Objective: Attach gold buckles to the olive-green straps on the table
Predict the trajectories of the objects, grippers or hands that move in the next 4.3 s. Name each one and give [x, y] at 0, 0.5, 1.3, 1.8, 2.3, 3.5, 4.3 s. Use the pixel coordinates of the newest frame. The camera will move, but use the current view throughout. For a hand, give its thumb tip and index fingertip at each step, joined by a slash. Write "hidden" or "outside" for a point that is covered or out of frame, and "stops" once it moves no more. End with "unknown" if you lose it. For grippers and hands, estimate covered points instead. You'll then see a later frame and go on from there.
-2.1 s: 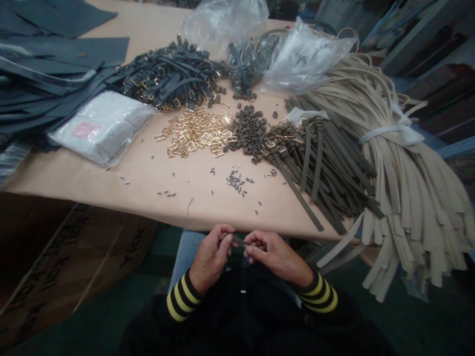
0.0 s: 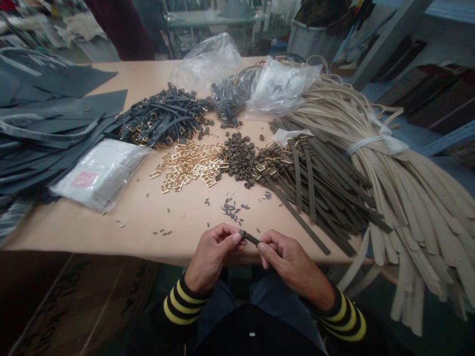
olive-green strap: [255, 240] [253, 251] [252, 226] [271, 234] [275, 248] [274, 270] [273, 266]
gold buckle: hidden hidden hidden [255, 239] [261, 261] [259, 280] [261, 287]
left hand: [244, 236]/[239, 239] [251, 253]/[248, 258] [210, 182]/[214, 185] [255, 251]/[259, 252] [256, 265]/[264, 267] [266, 279]/[259, 275] [260, 284]/[256, 281]
right hand: [257, 245]/[261, 256] [251, 255]/[248, 252] [254, 231]/[256, 245] [257, 240]/[264, 259] [261, 257]/[265, 273] [264, 279]/[264, 288] [278, 271]/[272, 269]

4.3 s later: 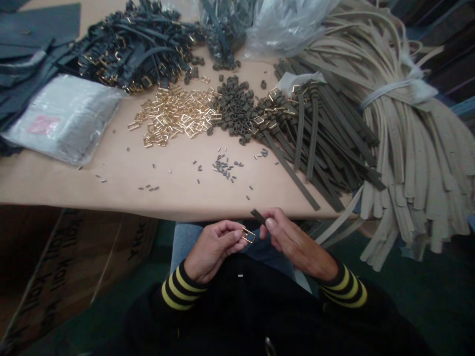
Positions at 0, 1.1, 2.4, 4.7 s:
olive-green strap: [261, 219] [251, 243] [247, 243] [257, 265]
gold buckle: [248, 235] [255, 248] [253, 249] hidden
left hand: [247, 233]/[244, 231] [258, 243]/[248, 243] [252, 241]/[245, 242] [255, 280]/[254, 274]
right hand: [266, 222]/[260, 221] [257, 247]/[252, 241] [256, 248]/[254, 248] [252, 262]/[253, 261]

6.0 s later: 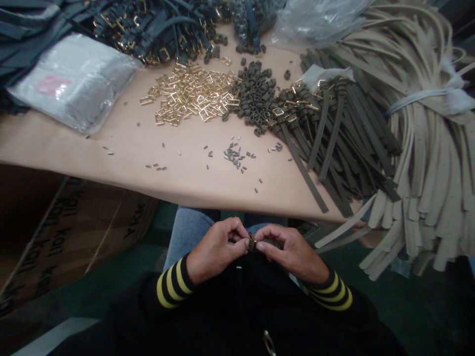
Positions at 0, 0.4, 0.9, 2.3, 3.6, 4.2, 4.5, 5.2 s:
olive-green strap: [267, 241] [265, 239] [270, 243] [272, 224] [273, 160] [275, 171] [274, 170] [279, 170]
gold buckle: [252, 242] [254, 239] [256, 245] [250, 222] hidden hidden hidden hidden
olive keeper loop: hidden hidden hidden hidden [256, 172] [259, 193] [256, 195] [253, 196]
left hand: [251, 243]/[248, 244] [249, 242]/[251, 243] [254, 237]/[253, 236] [258, 224]/[258, 234] [231, 184]/[229, 199] [239, 192]/[236, 205] stops
right hand: [257, 244]/[256, 246] [259, 243]/[256, 244] [263, 248]/[262, 249] [275, 229]/[266, 231] [255, 175]/[257, 171] [257, 189]/[257, 190] [252, 191]/[255, 192] [252, 195]/[250, 192]

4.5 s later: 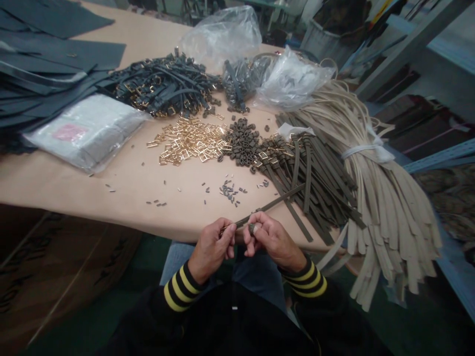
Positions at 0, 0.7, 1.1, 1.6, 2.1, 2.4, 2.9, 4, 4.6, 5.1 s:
olive-green strap: [266, 207] [269, 207] [274, 215] [274, 214] [272, 207] [272, 207] [271, 208] [276, 209] [269, 209] [262, 239]
gold buckle: hidden hidden hidden hidden hidden [234, 232] [232, 232] [229, 226] [222, 226] [230, 235]
olive keeper loop: [252, 229] [249, 230] [247, 230] [242, 232] [241, 230] [241, 228] [241, 227] [242, 223] [239, 224] [247, 238]
olive keeper loop: hidden hidden hidden hidden hidden hidden hidden hidden [261, 212] [256, 238]
left hand: [238, 226]/[234, 237] [237, 226]/[234, 238] [237, 227]/[237, 238] [237, 227]/[237, 238] [237, 225]/[238, 238] [245, 236]/[244, 223] [242, 235]/[243, 226] [238, 226]/[241, 222] [235, 226]/[235, 229] [243, 235]/[242, 237]
right hand: [248, 226]/[251, 227] [248, 229]/[246, 227] [249, 230]/[245, 231] [245, 230]/[245, 235] [242, 229]/[241, 229] [245, 228]/[248, 234] [245, 226]/[247, 230] [248, 224]/[250, 229] [266, 216]/[263, 208] [264, 242]/[269, 252]

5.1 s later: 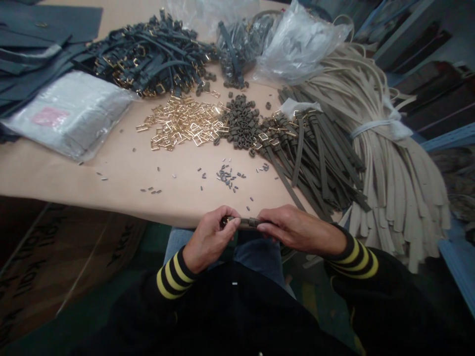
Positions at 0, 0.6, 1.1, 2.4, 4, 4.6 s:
olive-green strap: [260, 224] [252, 227] [303, 184] hidden hidden hidden
gold buckle: [226, 222] [256, 187] [282, 157] hidden hidden hidden
olive keeper loop: [244, 223] [268, 190] [289, 161] hidden hidden hidden
tied bundle of olive-green straps: [330, 150] [330, 150] [330, 150] [316, 144] [304, 143] [312, 138]
left hand: [239, 220]/[239, 223] [239, 222]/[242, 230] [266, 189]/[267, 171] [292, 167]/[292, 146] [302, 102]/[299, 98] [315, 90]/[310, 89]
right hand: [262, 228]/[267, 237] [252, 231]/[262, 240] [293, 168]/[295, 182] [317, 116]/[317, 107] [311, 105]/[314, 114] [325, 90]/[322, 93]

